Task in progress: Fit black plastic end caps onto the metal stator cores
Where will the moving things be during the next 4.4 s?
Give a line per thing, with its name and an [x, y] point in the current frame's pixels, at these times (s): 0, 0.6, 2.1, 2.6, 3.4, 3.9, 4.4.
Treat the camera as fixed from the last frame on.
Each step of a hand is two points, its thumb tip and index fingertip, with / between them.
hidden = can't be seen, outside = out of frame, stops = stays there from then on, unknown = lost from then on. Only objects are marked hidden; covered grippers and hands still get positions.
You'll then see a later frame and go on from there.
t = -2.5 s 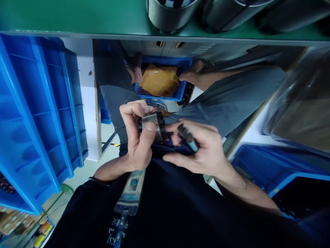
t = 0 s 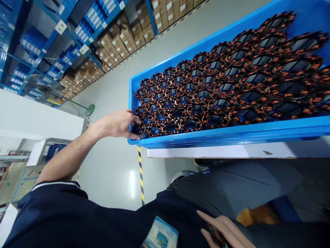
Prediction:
copper-wound stator: [137, 128] [136, 132] [140, 132] hidden hidden [144, 130] [144, 130]
teal-handled cutters: hidden [240, 181] [160, 119] [157, 120] [155, 117] [228, 103] [236, 101]
left hand: [139, 138]/[140, 127] [135, 137]/[138, 137] [137, 126]/[142, 124] [144, 123]/[143, 132] unknown

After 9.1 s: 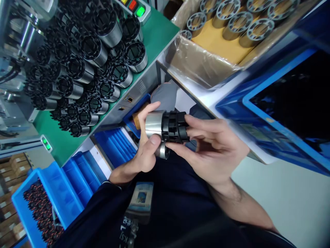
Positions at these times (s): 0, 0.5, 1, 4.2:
metal stator core: hidden [164, 131] [159, 134] [181, 140]
metal stator core: hidden [166, 155] [161, 158] [177, 159]
black plastic end cap: [169, 127] [180, 134] [174, 136] hidden
right hand: [161, 147]/[188, 115] [168, 150]/[196, 123] [160, 153]/[182, 130] [292, 89]/[268, 83]

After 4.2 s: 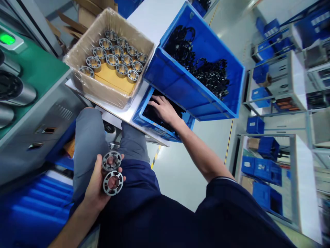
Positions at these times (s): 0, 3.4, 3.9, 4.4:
metal stator core: [112, 161] hidden hidden [57, 158]
metal stator core: [113, 183] hidden hidden [81, 178]
black plastic end cap: hidden [87, 175] [75, 164] [64, 154]
black plastic end cap: hidden [102, 195] [107, 183] hidden
right hand: [156, 108]/[148, 105] [92, 182]/[76, 185] [95, 180]/[83, 156] unknown

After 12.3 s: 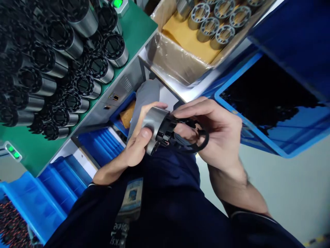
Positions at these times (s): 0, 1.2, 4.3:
metal stator core: hidden [144, 117] [168, 130]
metal stator core: hidden [155, 141] [169, 148]
black plastic end cap: [167, 130] [155, 116] hidden

